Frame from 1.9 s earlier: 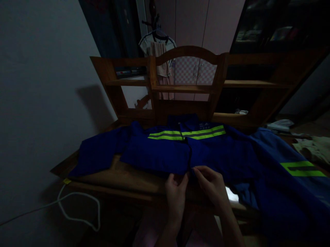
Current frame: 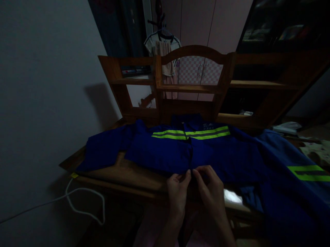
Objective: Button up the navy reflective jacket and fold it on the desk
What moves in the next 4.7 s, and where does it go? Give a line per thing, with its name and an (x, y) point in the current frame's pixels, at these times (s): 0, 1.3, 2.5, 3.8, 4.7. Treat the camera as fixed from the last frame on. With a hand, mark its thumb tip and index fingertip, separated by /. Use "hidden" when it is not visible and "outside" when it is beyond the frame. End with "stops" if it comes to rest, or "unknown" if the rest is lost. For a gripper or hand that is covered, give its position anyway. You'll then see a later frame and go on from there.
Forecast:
left hand: (190, 170)/(190, 172) (195, 176)/(195, 177) (195, 174)/(194, 174) (194, 174)/(191, 180) (197, 178)/(191, 166)
right hand: (199, 171)/(197, 174) (201, 171)/(200, 175) (197, 166)/(197, 169) (211, 184)/(203, 173) (217, 186)/(207, 170)

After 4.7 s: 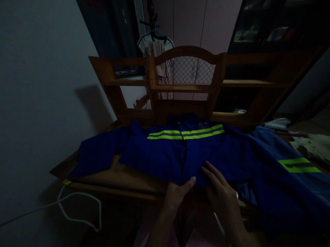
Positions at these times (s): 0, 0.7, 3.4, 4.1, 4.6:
navy reflective jacket: (186, 154) (185, 157) (188, 165) (183, 155) (187, 154)
left hand: (194, 177)/(187, 166) (188, 185)/(183, 196) (152, 133)/(154, 130) (167, 126)/(171, 124) (173, 127)/(175, 125)
right hand: (213, 184)/(203, 168) (243, 190)/(244, 166) (253, 165)/(240, 157) (192, 127)/(185, 125) (195, 124)/(194, 124)

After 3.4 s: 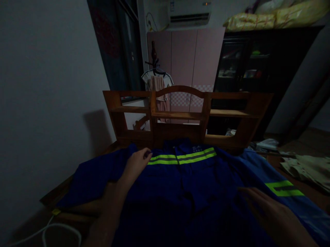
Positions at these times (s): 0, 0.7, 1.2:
navy reflective jacket: (183, 189) (179, 178) (183, 177)
left hand: (151, 157)/(153, 154) (165, 149)/(168, 147) (169, 149)/(172, 148)
right hand: (238, 187)/(228, 180) (187, 149)/(181, 147) (189, 146)/(189, 146)

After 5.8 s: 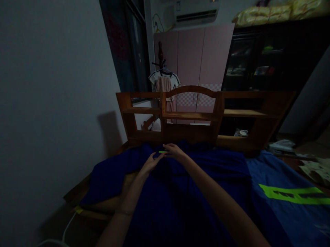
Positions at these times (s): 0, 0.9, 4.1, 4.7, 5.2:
left hand: (163, 154)/(158, 152) (158, 161)/(156, 153) (154, 154)/(153, 152) (152, 149)/(155, 147) (147, 169)/(145, 159)
right hand: (164, 146)/(164, 146) (223, 167)/(219, 160) (230, 161)/(230, 167) (228, 160)/(228, 165) (227, 161)/(228, 165)

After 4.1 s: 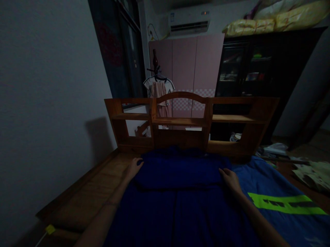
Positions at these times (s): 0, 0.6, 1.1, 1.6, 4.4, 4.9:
left hand: (143, 161)/(142, 159) (142, 156)/(145, 154) (134, 179)/(133, 168) (130, 176)/(132, 173) unknown

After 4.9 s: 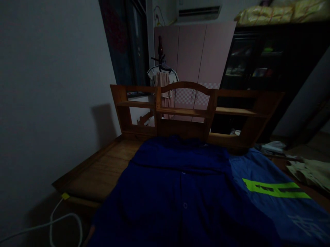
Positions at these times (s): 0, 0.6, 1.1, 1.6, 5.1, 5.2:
navy reflective jacket: hidden (187, 156) (182, 157) (179, 158) (180, 165) (179, 164)

